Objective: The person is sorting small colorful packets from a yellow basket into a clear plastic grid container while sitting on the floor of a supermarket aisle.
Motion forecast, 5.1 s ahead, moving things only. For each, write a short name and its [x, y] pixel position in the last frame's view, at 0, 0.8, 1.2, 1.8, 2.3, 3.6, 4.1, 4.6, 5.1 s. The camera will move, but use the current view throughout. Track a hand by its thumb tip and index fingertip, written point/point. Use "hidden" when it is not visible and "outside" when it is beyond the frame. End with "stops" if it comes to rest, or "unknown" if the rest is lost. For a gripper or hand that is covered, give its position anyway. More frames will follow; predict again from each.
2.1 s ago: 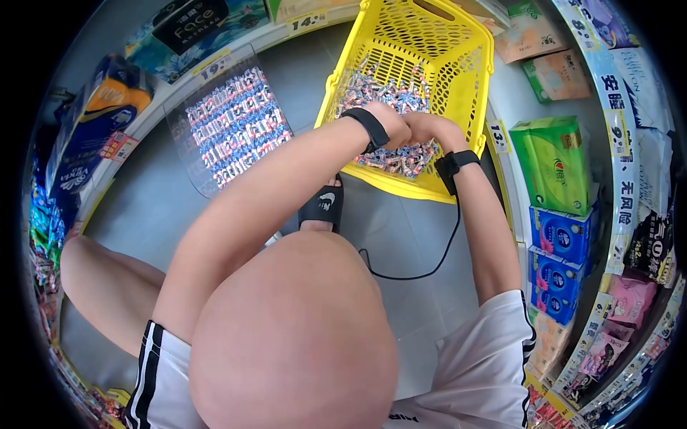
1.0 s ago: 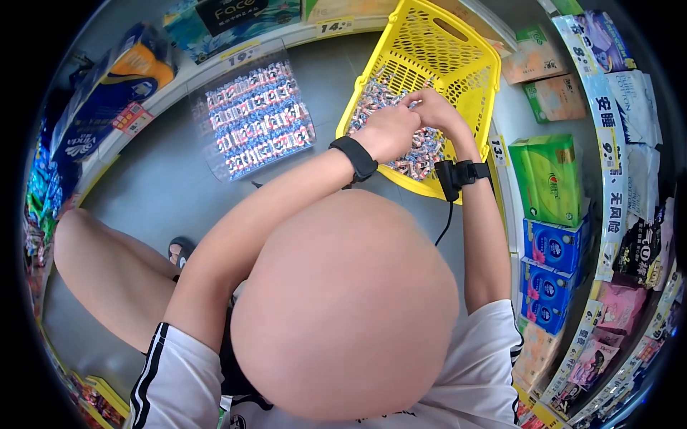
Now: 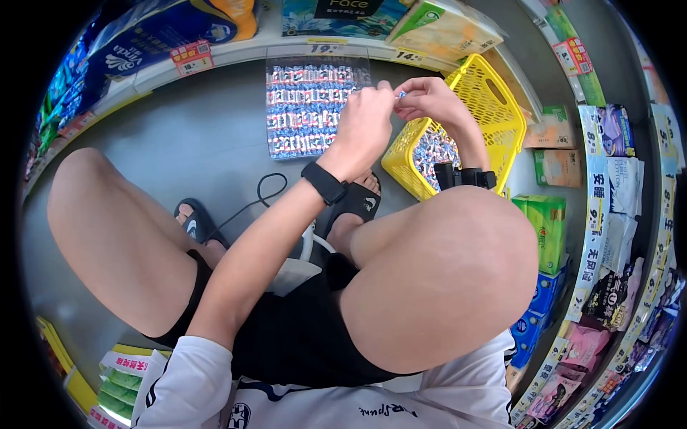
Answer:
blue and white wrapped candy: [398, 95] [297, 105] [292, 112] [290, 116] [290, 116] [291, 114] [295, 116] hidden hidden
left hand: [387, 107]/[386, 96] [300, 115]/[296, 116] [300, 131]/[295, 118] [301, 137]/[291, 118] [300, 139]/[288, 118] [300, 138]/[290, 114] [307, 132]/[298, 112] [375, 116]/[375, 110] [445, 138]/[468, 148]
right hand: [396, 98]/[394, 95] [304, 107]/[300, 103] [295, 113]/[296, 107] [293, 113]/[297, 111] [294, 115]/[299, 110] [299, 112]/[303, 107] [308, 108]/[309, 106] [380, 87]/[381, 86] [457, 148]/[452, 141]

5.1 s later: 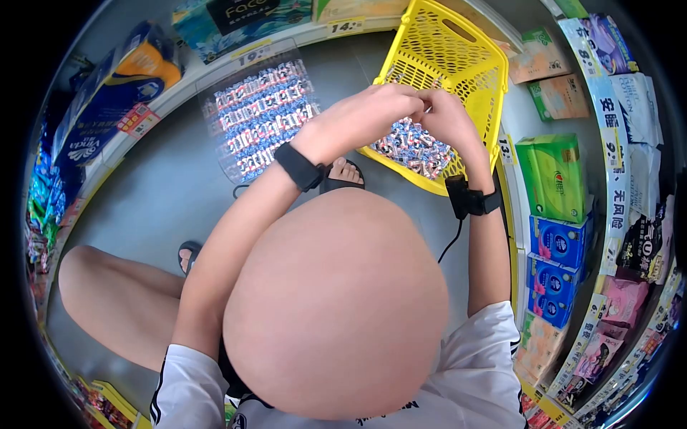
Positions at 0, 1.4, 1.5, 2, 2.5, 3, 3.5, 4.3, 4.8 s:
blue and white wrapped candy: hidden hidden hidden [426, 114] [416, 96] [400, 72] [312, 76] [248, 131] [244, 135]
left hand: [389, 108]/[422, 111] [412, 141]/[407, 139] [413, 142]/[407, 140] [416, 133]/[415, 130] [408, 119]/[415, 119] [394, 93]/[399, 87] [311, 96]/[316, 87] [251, 149]/[247, 137] [255, 155]/[243, 136]
right hand: [419, 111]/[413, 104] [401, 135]/[394, 133] [408, 135]/[402, 134] [424, 126]/[417, 123] [415, 105]/[406, 101] [399, 72]/[398, 67] [319, 72]/[325, 65] [256, 128]/[260, 120] [252, 129]/[255, 118]

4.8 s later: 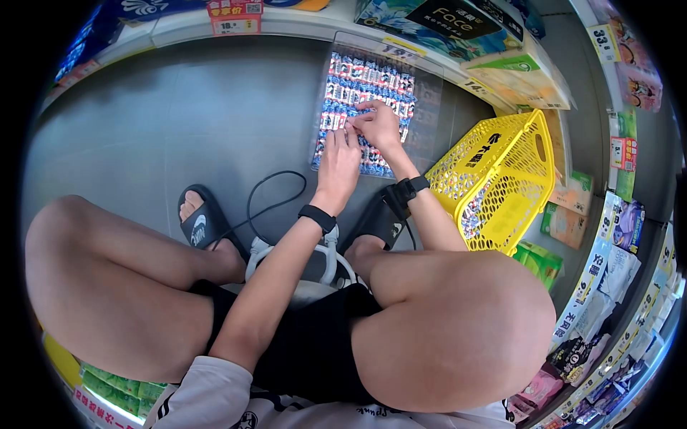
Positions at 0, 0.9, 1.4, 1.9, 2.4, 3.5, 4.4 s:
blue and white wrapped candy: [349, 123] [352, 124] [352, 121] [351, 122] [352, 124] [371, 130] hidden
left hand: [347, 150]/[347, 123] [355, 148]/[347, 122] [353, 149]/[348, 122] [353, 149]/[349, 123] [355, 149]/[349, 124] [378, 152]/[376, 142] [499, 217]/[508, 222]
right hand: [351, 117]/[358, 108] [356, 121]/[358, 108] [357, 121]/[359, 109] [357, 120]/[357, 112] [356, 121]/[357, 114] [393, 134]/[388, 127] [494, 208]/[492, 202]

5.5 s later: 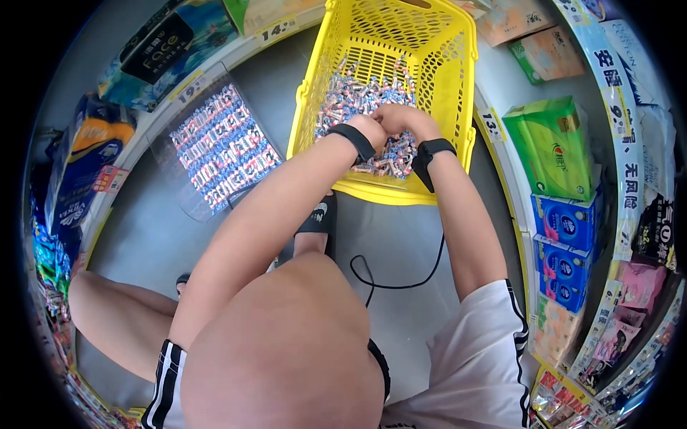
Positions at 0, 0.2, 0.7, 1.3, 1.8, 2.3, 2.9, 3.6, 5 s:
blue and white wrapped candy: [377, 118] [378, 117] [385, 113] [370, 114] [349, 115] [254, 134] [214, 152] [212, 164] [213, 164]
left hand: [367, 144]/[372, 142] [369, 141]/[369, 139] [366, 140]/[368, 133] [361, 140]/[358, 133] [317, 126]/[324, 118] [225, 149]/[229, 138] [206, 168]/[199, 163] [214, 186]/[205, 170] [218, 187]/[204, 171]
right hand: [382, 129]/[370, 129] [383, 125]/[373, 124] [384, 133]/[375, 125] [362, 145]/[363, 126] [335, 134]/[334, 111] [260, 136]/[262, 121] [222, 153]/[221, 143] [216, 162]/[217, 150] [218, 157]/[216, 152]

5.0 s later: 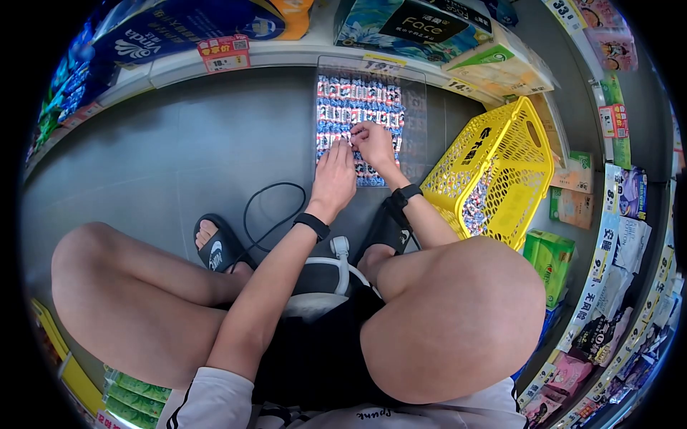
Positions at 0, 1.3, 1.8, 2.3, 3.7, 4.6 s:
left hand: [350, 165]/[347, 141] [358, 165]/[352, 142] [357, 164]/[353, 140] [413, 155]/[412, 148] [478, 214]/[478, 212] [467, 207]/[469, 205]
right hand: [353, 136]/[354, 130] [356, 134]/[355, 131] [358, 133]/[357, 130] [425, 136]/[423, 132] [476, 209]/[475, 208] [486, 216]/[472, 207]

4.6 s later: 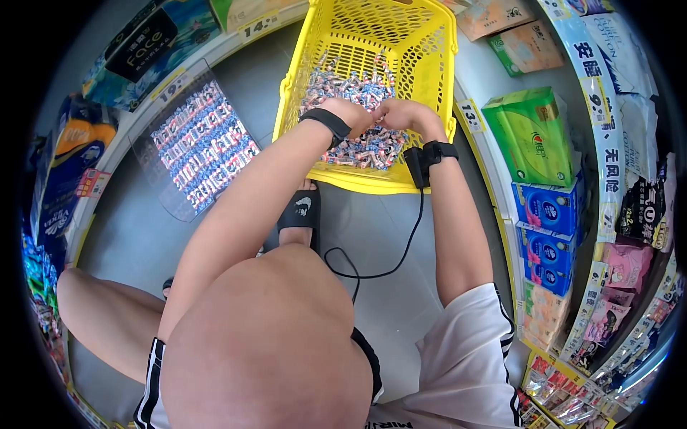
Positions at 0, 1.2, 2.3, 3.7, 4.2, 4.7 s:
blue and white wrapped candy: hidden hidden hidden [243, 121] [196, 142] [192, 164]
left hand: [346, 131]/[357, 125] [346, 138]/[357, 133] [361, 130]/[365, 127] [232, 125]/[224, 116] [191, 153]/[187, 144] [189, 169]/[187, 168]
right hand: [390, 123]/[369, 123] [369, 130]/[355, 130] [374, 118]/[365, 115] [249, 123]/[246, 110] [205, 145]/[195, 131] [193, 162]/[195, 151]

